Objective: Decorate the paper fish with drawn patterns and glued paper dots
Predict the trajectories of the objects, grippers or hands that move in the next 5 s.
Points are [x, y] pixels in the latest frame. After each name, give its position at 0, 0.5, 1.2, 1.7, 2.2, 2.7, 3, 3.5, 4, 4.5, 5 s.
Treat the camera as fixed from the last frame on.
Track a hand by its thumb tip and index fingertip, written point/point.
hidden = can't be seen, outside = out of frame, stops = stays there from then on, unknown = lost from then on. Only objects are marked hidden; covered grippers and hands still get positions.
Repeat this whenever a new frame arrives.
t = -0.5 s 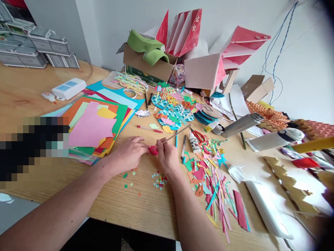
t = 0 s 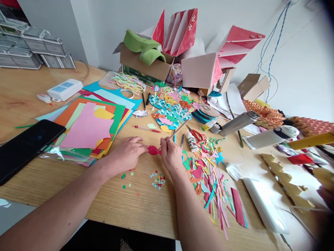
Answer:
thin wooden stick: [174, 134] [179, 136] [180, 136] [180, 135] [170, 138] [177, 135] [177, 135] [174, 135] [179, 136] [175, 136] [182, 136]
right hand: [163, 139]/[161, 146] [162, 141]/[160, 148] [162, 140]/[159, 147] [166, 139]/[163, 146] [155, 142]/[154, 149] [162, 140]/[160, 147] [160, 141]/[159, 148] [164, 139]/[162, 146] [164, 140]/[161, 148] [163, 140]/[161, 149] [166, 139]/[163, 147]

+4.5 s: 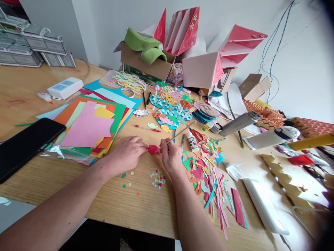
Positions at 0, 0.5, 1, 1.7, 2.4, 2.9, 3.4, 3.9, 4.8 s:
thin wooden stick: [176, 135] [183, 135] [174, 136] [182, 136] [177, 135] [196, 143] [207, 145] [201, 144] [159, 145]
left hand: [138, 153]/[150, 153] [138, 153]/[150, 153] [138, 153]/[150, 153] [137, 153]/[149, 153] [137, 153]/[150, 152] [137, 153]/[149, 153] [137, 152]/[148, 151] [136, 149]/[146, 153] [134, 135]/[140, 137]
right hand: [164, 140]/[162, 148] [167, 139]/[164, 146] [158, 139]/[156, 144] [170, 137]/[166, 143] [163, 138]/[161, 144] [175, 138]/[169, 142] [194, 137]/[187, 140] [186, 135]/[183, 138] [140, 157]/[143, 167]

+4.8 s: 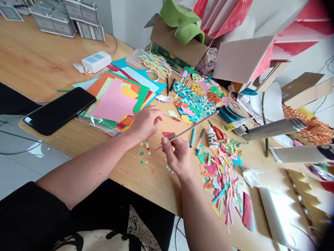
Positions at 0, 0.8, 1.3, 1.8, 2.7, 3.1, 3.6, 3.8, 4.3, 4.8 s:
thin wooden stick: [185, 131] [172, 136] [208, 129] [202, 125] [199, 122] [197, 122] [198, 122] [199, 122] [205, 124] [204, 124]
left hand: [156, 118]/[162, 122] [155, 111]/[162, 115] [157, 116]/[164, 121] [159, 133]/[165, 137] [158, 135]/[164, 138] [161, 134]/[167, 136] [164, 134]/[170, 137] [164, 134]/[169, 137] [164, 134]/[169, 136] [162, 132]/[168, 134]
right hand: [164, 138]/[164, 149] [153, 145]/[156, 153] [186, 127]/[181, 134] [182, 126]/[180, 133] [179, 125]/[178, 134] [178, 126]/[177, 134] [179, 126]/[178, 134] [180, 125]/[179, 134] [189, 122]/[182, 131] [185, 124]/[180, 132]

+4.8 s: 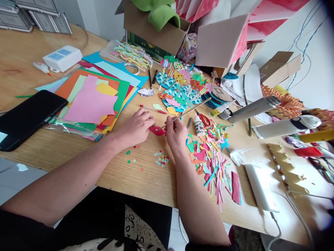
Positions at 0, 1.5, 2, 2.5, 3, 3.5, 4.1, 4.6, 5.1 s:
thin wooden stick: [187, 113] [176, 123] [188, 125] [201, 128] [173, 138] [166, 137] [193, 120] [190, 121] [188, 121]
left hand: [148, 127]/[154, 128] [150, 114]/[151, 112] [148, 108]/[138, 109] [147, 103]/[137, 106] [133, 86]/[138, 105] [128, 85]/[138, 105] [157, 123]/[153, 130] [147, 130]/[154, 131] [145, 130]/[155, 133]
right hand: [168, 116]/[166, 125] [153, 129]/[151, 138] [174, 121]/[167, 129] [178, 121]/[170, 129] [144, 138]/[141, 143] [139, 138]/[137, 142] [177, 119]/[172, 127] stops

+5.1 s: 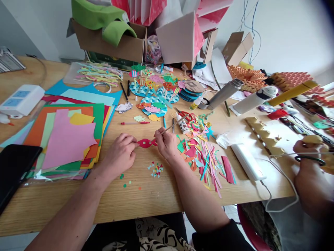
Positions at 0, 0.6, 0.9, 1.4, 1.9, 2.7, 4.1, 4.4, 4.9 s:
left hand: [132, 149]/[143, 148] [132, 149]/[142, 148] [131, 149]/[142, 148] [131, 149]/[142, 148] [132, 148]/[144, 147] [132, 149]/[143, 147] [145, 140]/[149, 133] stops
right hand: [156, 131]/[156, 140] [156, 132]/[156, 140] [157, 131]/[157, 139] [156, 131]/[157, 140] [157, 132]/[157, 139] [157, 135]/[155, 139] [159, 128]/[157, 137] [160, 128]/[158, 137] [166, 126]/[163, 135]

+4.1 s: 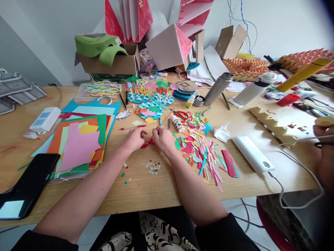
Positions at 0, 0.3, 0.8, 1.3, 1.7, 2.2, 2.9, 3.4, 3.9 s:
thin wooden stick: [162, 124] [163, 124] [164, 126] [169, 123] [161, 131] [168, 125] [155, 141] [143, 147] [161, 132]
left hand: [144, 142]/[147, 135] [143, 142]/[147, 134] [145, 143]/[147, 134] [139, 140]/[142, 132] [123, 148]/[135, 146] [127, 150]/[138, 150] [128, 151]/[135, 153] [130, 152]/[134, 155] [127, 152]/[136, 151]
right hand: [154, 129]/[153, 137] [155, 129]/[154, 137] [159, 126]/[157, 135] [160, 124]/[158, 131] [153, 126]/[151, 130] [154, 124]/[148, 132] [136, 150]/[137, 157] [129, 159]/[132, 165] [144, 137]/[143, 144]

